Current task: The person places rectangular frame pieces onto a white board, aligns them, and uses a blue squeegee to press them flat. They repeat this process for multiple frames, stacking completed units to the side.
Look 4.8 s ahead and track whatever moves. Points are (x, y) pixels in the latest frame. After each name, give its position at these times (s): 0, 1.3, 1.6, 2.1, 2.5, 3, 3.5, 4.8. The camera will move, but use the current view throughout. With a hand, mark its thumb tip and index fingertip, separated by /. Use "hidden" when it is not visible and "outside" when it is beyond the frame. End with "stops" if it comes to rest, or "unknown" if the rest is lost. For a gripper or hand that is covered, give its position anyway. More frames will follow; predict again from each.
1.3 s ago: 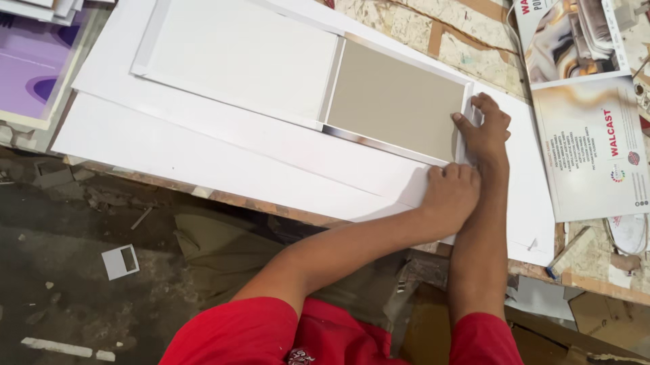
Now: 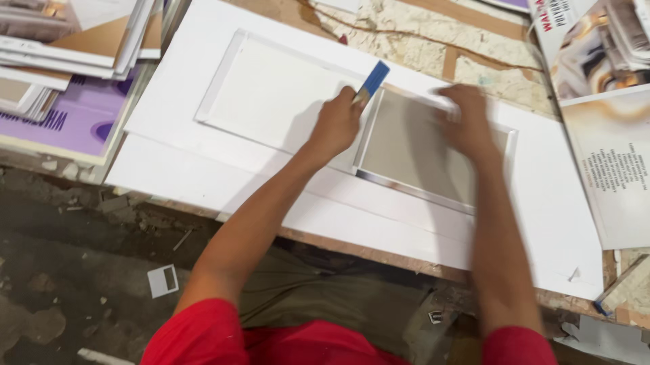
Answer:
blue-tipped squeegee: (370, 84) (258, 29) (364, 71) (370, 80) (489, 114) (504, 116) (542, 125) (498, 201)
left hand: (359, 102)/(353, 102) (256, 51)/(251, 30) (356, 90)/(354, 74) (369, 100)/(363, 81) (482, 133)/(477, 124) (499, 129)/(494, 118) (521, 135)/(523, 132) (492, 200)/(492, 203)
right hand: (434, 113)/(435, 93) (388, 87)/(392, 82) (395, 90)/(395, 82) (453, 118)/(498, 102) (493, 121)/(524, 104) (510, 134)/(515, 126) (504, 215)/(518, 208) (488, 218)/(508, 193)

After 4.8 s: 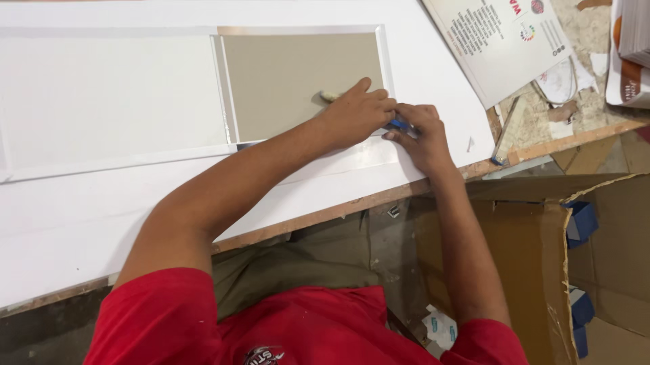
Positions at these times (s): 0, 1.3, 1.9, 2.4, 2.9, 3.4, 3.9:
blue-tipped squeegee: (386, 119) (166, 122) (164, 115) outside (207, 29) outside (85, 211)
white and grey two-panel framed board: (223, 91) (223, 91) (223, 91) (223, 91) (223, 91) (223, 91) (251, 108)
left hand: (379, 121)/(382, 123) (158, 138)/(173, 137) (169, 143)/(152, 109) outside (215, 55)/(200, 33) (11, 59)/outside (61, 221)/(87, 202)
right hand: (384, 139)/(392, 106) (376, 132)/(385, 99) (216, 76)/(221, 40) (213, 82)/(223, 42) (221, 54)/(227, 15) (196, 66)/(213, 19) (145, 104)/(130, 54)

